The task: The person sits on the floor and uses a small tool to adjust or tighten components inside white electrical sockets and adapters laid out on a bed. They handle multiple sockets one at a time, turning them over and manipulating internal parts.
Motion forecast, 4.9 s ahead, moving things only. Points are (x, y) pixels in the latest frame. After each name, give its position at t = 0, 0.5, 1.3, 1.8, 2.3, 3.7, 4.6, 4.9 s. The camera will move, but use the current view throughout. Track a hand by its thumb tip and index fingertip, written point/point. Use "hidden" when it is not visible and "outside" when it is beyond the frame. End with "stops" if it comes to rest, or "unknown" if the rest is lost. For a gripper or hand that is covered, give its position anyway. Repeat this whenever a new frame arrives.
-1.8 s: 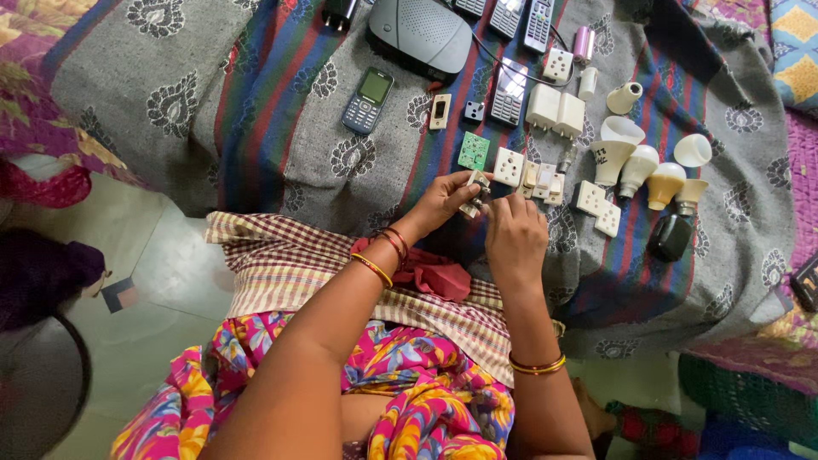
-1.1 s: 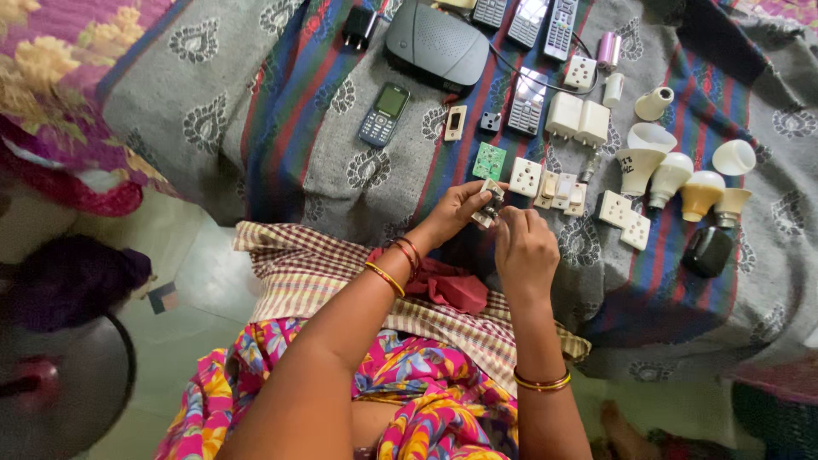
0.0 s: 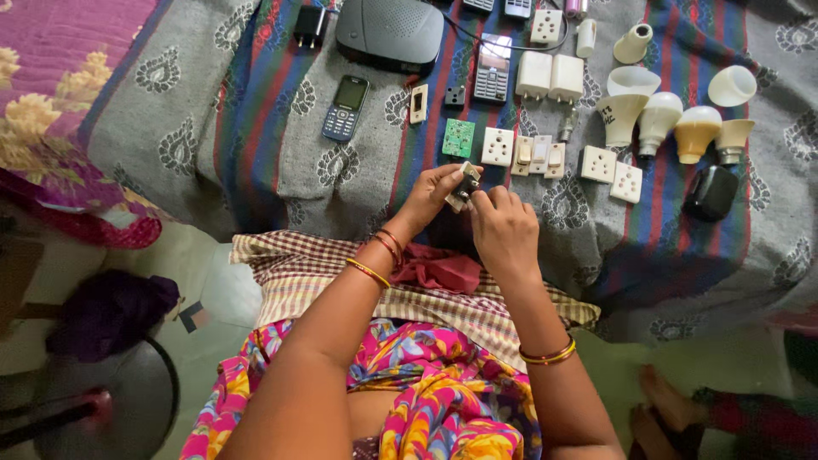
white five-pin socket: (463, 187) (460, 187) (461, 189) (460, 188) (461, 191) (534, 235) (659, 198) (663, 191)
left hand: (460, 173)/(477, 171) (458, 172)/(475, 170) (459, 177)/(474, 170) (460, 177)/(475, 171) (462, 180)/(477, 173) (525, 215)/(538, 218) (541, 250)/(550, 243) (545, 254)/(553, 248)
right hand: (473, 207)/(477, 201) (477, 207)/(483, 200) (472, 202)/(481, 197) (470, 207)/(477, 202) (468, 204)/(474, 201) (514, 252)/(551, 214) (649, 221)/(673, 177) (657, 217)/(664, 168)

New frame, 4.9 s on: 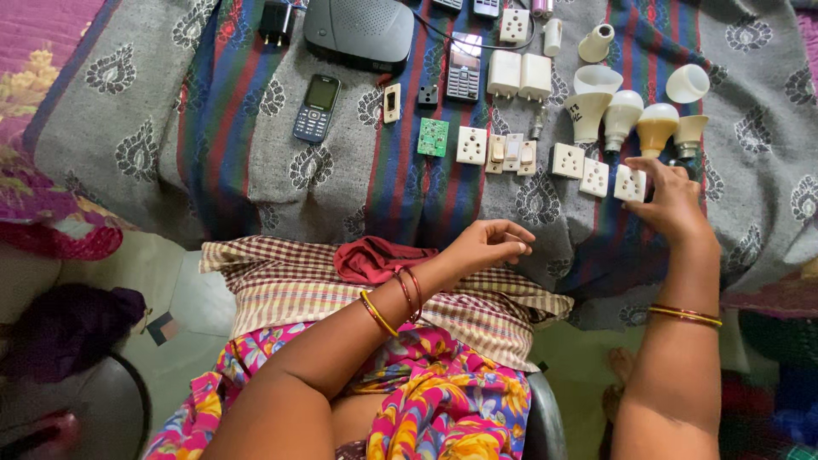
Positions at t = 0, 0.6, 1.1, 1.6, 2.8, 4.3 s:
small black socket: (428, 96) (428, 96) (422, 93) (404, 100) (428, 194) (432, 195)
left hand: (522, 247)/(529, 241) (437, 163)/(440, 150) (400, 157)/(407, 155) (397, 160)/(404, 162) (427, 196)/(439, 184) (432, 201)/(441, 185)
right hand: (625, 208)/(630, 162) (579, 171)/(574, 145) (435, 107)/(427, 80) (413, 118)/(414, 84) (440, 191)/(441, 186) (442, 192)/(446, 190)

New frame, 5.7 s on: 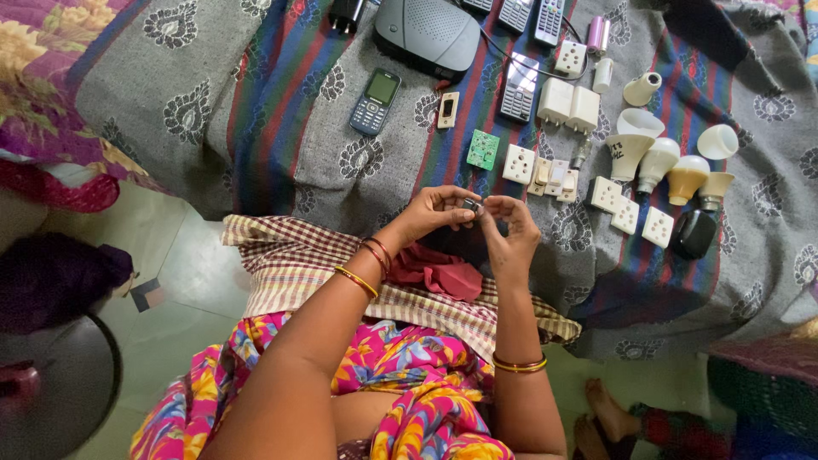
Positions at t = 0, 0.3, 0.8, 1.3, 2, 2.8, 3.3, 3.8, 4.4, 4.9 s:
left hand: (471, 215)/(479, 201) (470, 214)/(478, 198) (470, 213)/(479, 199) (470, 211)/(479, 197) (470, 207)/(479, 195) (468, 204)/(478, 193) (456, 186)/(475, 183) (462, 197)/(474, 186) (471, 205)/(480, 192) (470, 206)/(480, 192)

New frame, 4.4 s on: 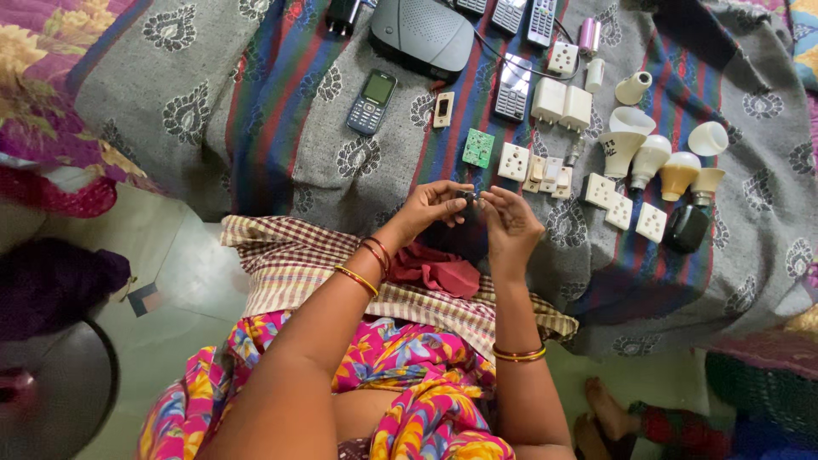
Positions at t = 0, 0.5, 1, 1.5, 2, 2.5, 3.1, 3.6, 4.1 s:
small black socket: (467, 199) (466, 201) (464, 200) (464, 201) (464, 204) (463, 198) (457, 184) (460, 190) (462, 194)
left hand: (463, 203)/(473, 190) (462, 204)/(472, 190) (463, 207)/(472, 190) (462, 208)/(469, 194) (463, 213)/(470, 200) (462, 204)/(471, 191) (446, 174)/(461, 173) (456, 185)/(467, 181) (459, 188)/(469, 185)
right hand: (488, 201)/(495, 189) (481, 200)/(489, 190) (480, 198)/(486, 189) (477, 201)/(475, 186) (477, 201)/(472, 188) (476, 197)/(474, 198) (467, 209)/(467, 198) (493, 195)/(493, 190) (484, 192)/(485, 187)

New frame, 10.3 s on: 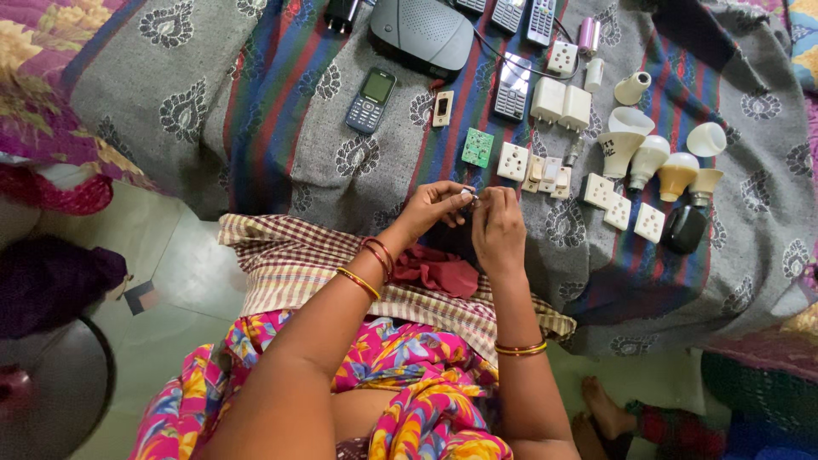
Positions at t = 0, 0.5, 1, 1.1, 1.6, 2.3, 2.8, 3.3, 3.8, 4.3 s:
small black socket: (469, 197) (473, 202) (463, 196) (464, 194) (452, 132) (437, 153) (444, 152) stops
white multi-pin socket adapter: (562, 59) (562, 59) (562, 59) (562, 59) (562, 59) (562, 59) (562, 59) (562, 59) (562, 59) (573, 42)
left hand: (465, 196)/(471, 193) (466, 202)/(472, 197) (458, 185)/(474, 190) (462, 178)/(477, 186) (457, 134)/(452, 119) (442, 160)/(445, 130) (437, 94)/(442, 85) (446, 99)/(443, 95) stops
right hand: (483, 202)/(486, 195) (479, 204)/(482, 208) (490, 211)/(484, 214) (490, 215)/(485, 218) (497, 217)/(490, 219) (497, 218)/(489, 221) (498, 217)/(491, 220) (489, 214)/(485, 218) (572, 69)/(577, 67) (558, 43)/(579, 34)

